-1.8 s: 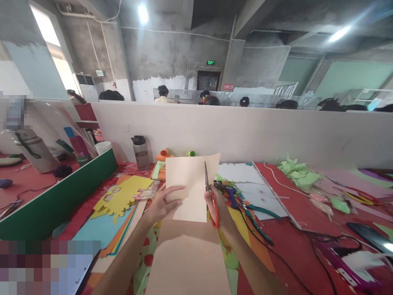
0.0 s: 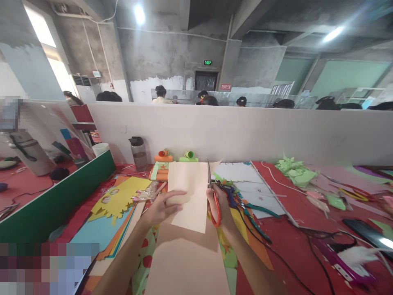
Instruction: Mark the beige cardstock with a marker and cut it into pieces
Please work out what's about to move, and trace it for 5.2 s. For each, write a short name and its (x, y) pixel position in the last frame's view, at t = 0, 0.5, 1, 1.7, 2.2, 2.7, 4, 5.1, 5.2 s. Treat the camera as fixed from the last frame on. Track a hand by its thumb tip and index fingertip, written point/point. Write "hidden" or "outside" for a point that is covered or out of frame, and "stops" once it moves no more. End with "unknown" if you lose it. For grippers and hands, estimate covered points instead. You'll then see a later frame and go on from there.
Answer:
red and yellow handled scissors: (212, 191) (214, 190) (213, 191) (191, 238) (211, 187) (217, 186) (215, 187) (199, 198) (199, 198)
squarish beige cardstock piece: (189, 196) (189, 198) (175, 184) (165, 174) (177, 177) (184, 186) (174, 174) (171, 172) (171, 172)
medium beige cardstock rectangle: (211, 171) (206, 177) (201, 182) (201, 182) (201, 182) (201, 182) (201, 182) hidden hidden
left hand: (182, 206)/(186, 194) (182, 207)/(186, 195) (171, 198)/(171, 183) (166, 185)/(165, 175) (180, 202)/(176, 177) unknown
right hand: (206, 187)/(206, 194) (207, 186)/(208, 194) (209, 190)/(205, 193) (202, 244)/(188, 236) (202, 190)/(206, 183) (207, 191)/(211, 183) (209, 188)/(208, 184) (195, 198)/(195, 202) (194, 198)/(195, 203)

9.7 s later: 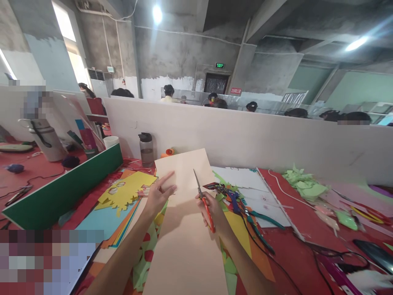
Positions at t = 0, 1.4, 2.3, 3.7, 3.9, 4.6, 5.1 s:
red and yellow handled scissors: (203, 198) (204, 198) (205, 197) (209, 197) (209, 197) (211, 197) (213, 197)
squarish beige cardstock piece: (181, 176) (182, 180) (184, 181) (186, 186) (186, 185) (188, 187) (190, 189)
left hand: (176, 186)/(173, 172) (178, 188)/(176, 175) (181, 190)/(179, 176) (183, 194)/(183, 180) (183, 194)/(183, 180) (184, 197)/(185, 182) (185, 198)/(187, 185)
right hand: (196, 200)/(197, 199) (198, 198)/(198, 199) (197, 197)/(198, 200) (199, 196)/(201, 201) (200, 196)/(203, 202) (203, 194)/(204, 200) (205, 193)/(206, 199)

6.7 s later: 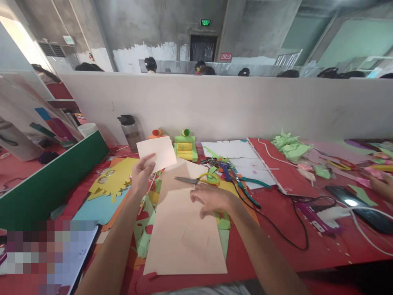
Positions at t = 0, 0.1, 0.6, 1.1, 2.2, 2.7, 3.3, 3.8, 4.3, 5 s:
squarish beige cardstock piece: (157, 154) (157, 154) (166, 159) (173, 165) (183, 179) (183, 178) (183, 174) (185, 172) (181, 180) (185, 183)
small beige cardstock strip: (195, 238) (195, 238) (192, 219) (205, 196) (206, 192) (206, 193) (201, 217) stops
left hand: (157, 162)/(154, 154) (158, 163)/(155, 155) (166, 169)/(164, 157) (169, 172)/(170, 163) (177, 183)/(181, 177) (177, 183)/(181, 177) (176, 183)/(180, 171) (163, 166)/(166, 162) (171, 170)/(172, 169) (175, 181)/(181, 167)
right hand: (201, 218)/(194, 204) (201, 218)/(196, 205) (199, 202)/(196, 193) (206, 176)/(205, 179) (207, 172)/(205, 173) (206, 174)/(205, 175) (196, 177)/(195, 179) (197, 175)/(197, 176) (193, 180)/(195, 181) (199, 179)/(188, 177)

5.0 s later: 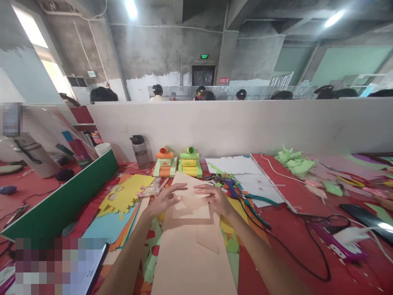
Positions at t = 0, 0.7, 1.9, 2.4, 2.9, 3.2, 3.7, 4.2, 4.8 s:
red and yellow handled scissors: (204, 198) (204, 198) (204, 198) (204, 198) (204, 198) (204, 198) (200, 196) (195, 181) (189, 168)
squarish beige cardstock piece: (191, 200) (191, 197) (192, 185) (191, 182) (182, 180) (170, 180) (168, 185) (166, 175) (174, 183)
left hand: (182, 198)/(187, 184) (182, 192)/(182, 186) (184, 181)/(184, 176) (185, 180)/(181, 175) (170, 181)/(169, 183) (157, 181)/(156, 183) (156, 189)/(156, 183) (152, 172)/(153, 173) (164, 182)/(165, 184)
right hand: (205, 196)/(194, 194) (199, 204)/(194, 182) (204, 189)/(199, 186) (201, 196)/(197, 194) (201, 228)/(197, 222) (202, 229)/(202, 224) (212, 214)/(206, 212) (209, 198)/(205, 196) (196, 190)/(190, 191)

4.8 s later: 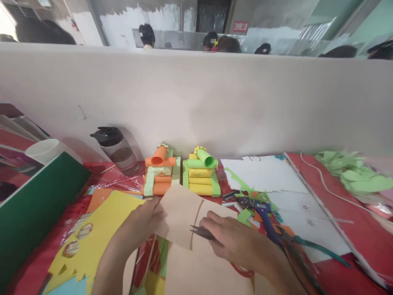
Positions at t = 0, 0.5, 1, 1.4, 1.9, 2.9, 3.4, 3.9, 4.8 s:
red and yellow handled scissors: (217, 239) outside (289, 290) (291, 294) stops
squarish beige cardstock piece: (177, 215) (190, 221) (194, 225) (189, 227) (198, 220) (220, 213) (225, 217) (225, 224) (216, 241)
medium beige cardstock rectangle: (212, 215) (212, 215) (212, 215) (220, 251) (233, 243) (243, 252) (245, 257) (246, 265) (230, 292)
left hand: (159, 214)/(162, 217) (173, 221)/(170, 213) (179, 216)/(175, 209) (177, 211)/(171, 212) (186, 204)/(179, 201) (196, 205)/(197, 186) (197, 208)/(199, 191) (200, 206)/(199, 196) (191, 219)/(196, 201)
right hand: (215, 241)/(205, 238) (279, 259)/(269, 264) (272, 259)/(258, 252) (247, 224)/(243, 218) (242, 201)/(254, 167) (239, 199)/(230, 193) (238, 196)/(238, 202) (243, 194)/(234, 190) (230, 210)/(223, 202)

